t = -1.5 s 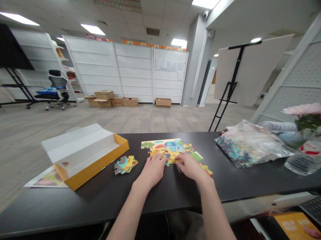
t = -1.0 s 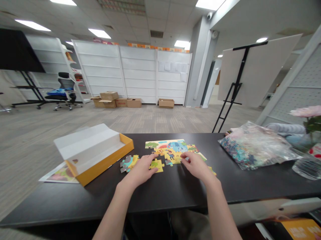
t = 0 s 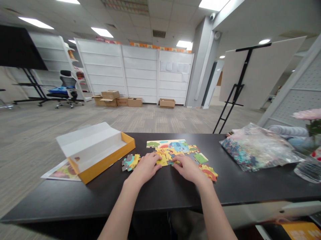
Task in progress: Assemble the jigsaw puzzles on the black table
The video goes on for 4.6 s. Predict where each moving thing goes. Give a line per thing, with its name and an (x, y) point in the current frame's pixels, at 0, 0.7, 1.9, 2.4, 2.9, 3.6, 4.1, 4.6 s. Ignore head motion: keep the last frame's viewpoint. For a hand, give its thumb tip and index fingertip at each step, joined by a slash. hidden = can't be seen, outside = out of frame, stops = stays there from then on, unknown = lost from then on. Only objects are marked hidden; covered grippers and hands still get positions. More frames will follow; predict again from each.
yellow puzzle piece with green patch: (161, 161) (157, 171) (153, 175) (153, 175) (152, 176) (148, 180) (148, 175) (152, 167)
teal and yellow puzzle piece with round gray patch: (130, 161) (130, 161) (148, 156) (169, 159) (170, 176) (163, 178) (165, 179) (168, 180)
left hand: (160, 165)/(162, 160) (155, 177)/(157, 167) (144, 152)/(141, 148) (159, 163)/(157, 159) (153, 183)/(154, 166) (150, 190)/(152, 169) (150, 181)/(151, 167) (153, 170)/(153, 163)
right hand: (175, 164)/(172, 164) (175, 165)/(172, 164) (173, 159)/(171, 159) (174, 154)/(173, 151) (174, 169)/(172, 168) (166, 173)/(165, 170) (167, 174)/(167, 171) (171, 176)/(171, 173)

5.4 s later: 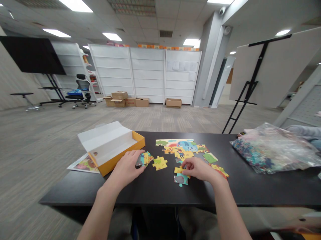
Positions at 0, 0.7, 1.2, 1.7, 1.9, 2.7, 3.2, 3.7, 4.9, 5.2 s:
yellow puzzle piece with green patch: (160, 163) (160, 163) (160, 163) (160, 163) (160, 163) (160, 163) (158, 163) (165, 171) (199, 168) (200, 162)
teal and yellow puzzle piece with round gray patch: (181, 177) (189, 180) (187, 179) (180, 180) (181, 181) (182, 183) (166, 186) (143, 182) (170, 159) (171, 158)
teal, gray and yellow edge puzzle piece: (144, 159) (150, 179) (165, 182) (168, 182) (168, 182) (169, 185) (152, 187) (127, 185) (162, 160) (164, 159)
left hand: (144, 166)/(145, 153) (150, 186)/(151, 169) (163, 194)/(165, 174) (167, 195)/(170, 176) (170, 196)/(174, 178) (175, 191)/(177, 189) (159, 193)/(159, 192) (137, 189)/(136, 189) (165, 163)/(166, 160) (168, 162)/(169, 159)
right hand: (183, 173)/(183, 170) (190, 176)/(191, 173) (188, 175)/(188, 171) (182, 179)/(182, 173) (183, 181)/(182, 173) (183, 176)/(183, 170) (163, 165)/(161, 162) (165, 179)/(165, 167) (199, 161)/(198, 161) (202, 156)/(201, 157)

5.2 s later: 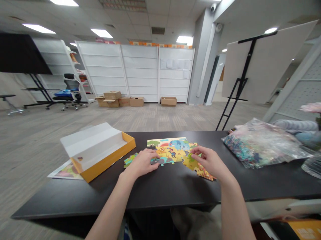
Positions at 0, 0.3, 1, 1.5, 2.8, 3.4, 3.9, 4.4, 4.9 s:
yellow puzzle piece with green patch: (190, 161) (193, 160) (183, 169) (179, 171) (185, 167) stops
left hand: (159, 163)/(160, 160) (161, 162)/(163, 158) (164, 160)/(165, 157) stops
right hand: (192, 155)/(191, 155) (194, 155)/(194, 155) (184, 161)/(181, 161) (183, 174)/(179, 163) (194, 173)/(183, 166) (193, 171)/(184, 166) (186, 173)/(183, 163) stops

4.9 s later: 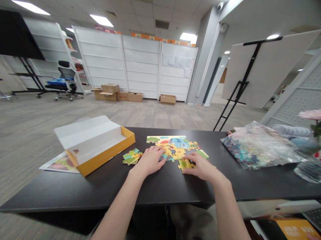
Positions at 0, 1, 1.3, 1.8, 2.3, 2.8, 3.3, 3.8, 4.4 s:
green tree corner puzzle piece: (203, 154) (203, 154) (200, 155) (201, 153) (196, 147) (192, 135) (191, 137) stops
right hand: (183, 171)/(182, 160) (182, 169)/(181, 163) (199, 153)/(198, 154) (199, 156)/(202, 151) (197, 144)/(198, 142) (192, 133)/(193, 131) (190, 135)/(191, 133) (190, 139)/(190, 138) (190, 140)/(188, 139)

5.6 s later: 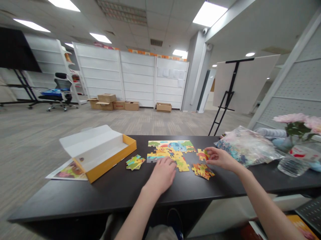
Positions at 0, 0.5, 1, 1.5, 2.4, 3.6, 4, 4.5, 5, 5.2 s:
yellow puzzle piece with red lion mane: (203, 155) (197, 148) (190, 154) (189, 156) stops
yellow and orange edge puzzle piece: (203, 170) (203, 170) (203, 170) (203, 170) (203, 170) (203, 170) (217, 166) (198, 152) stops
left hand: (175, 172)/(177, 169) (214, 194)/(206, 181) (225, 197)/(214, 183) (193, 170)/(189, 162) (194, 168)/(186, 159) (192, 167)/(187, 158) stops
right hand: (206, 162)/(204, 152) (202, 152)/(198, 145) (194, 158)/(190, 149) (191, 161)/(188, 152) (190, 158)/(187, 153) (208, 164)/(208, 161) (220, 177)/(218, 169) (197, 151)/(198, 151) (193, 154)/(196, 152) (193, 153)/(194, 152)

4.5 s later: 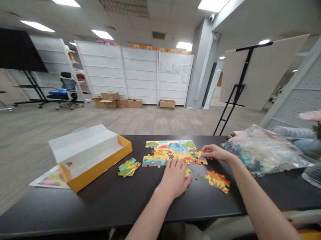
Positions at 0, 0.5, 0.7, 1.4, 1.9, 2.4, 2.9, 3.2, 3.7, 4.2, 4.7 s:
orange lion puzzle piece: (218, 180) (218, 180) (218, 180) (218, 180) (218, 180) (193, 169) stops
yellow and orange corner puzzle piece: hidden hidden hidden hidden hidden (217, 184) hidden hidden hidden hidden (214, 178)
left hand: (192, 177)/(188, 164) (192, 176)/(188, 164) (192, 176)/(188, 164) (192, 176)/(191, 167) (188, 175)/(189, 166) (182, 177)/(182, 171) (189, 181)/(190, 174) (192, 182)/(191, 175) (190, 179)/(189, 175) (175, 170)/(181, 166) (175, 169)/(176, 169)
right hand: (200, 155)/(201, 154) (196, 157)/(199, 154) (196, 156)/(197, 154) (200, 155)/(200, 154) (223, 189)/(223, 179) (199, 176)/(194, 164) (199, 175)/(191, 169) (197, 174)/(192, 170) (196, 173)/(191, 169) (199, 170)/(196, 163) (219, 189)/(216, 175)

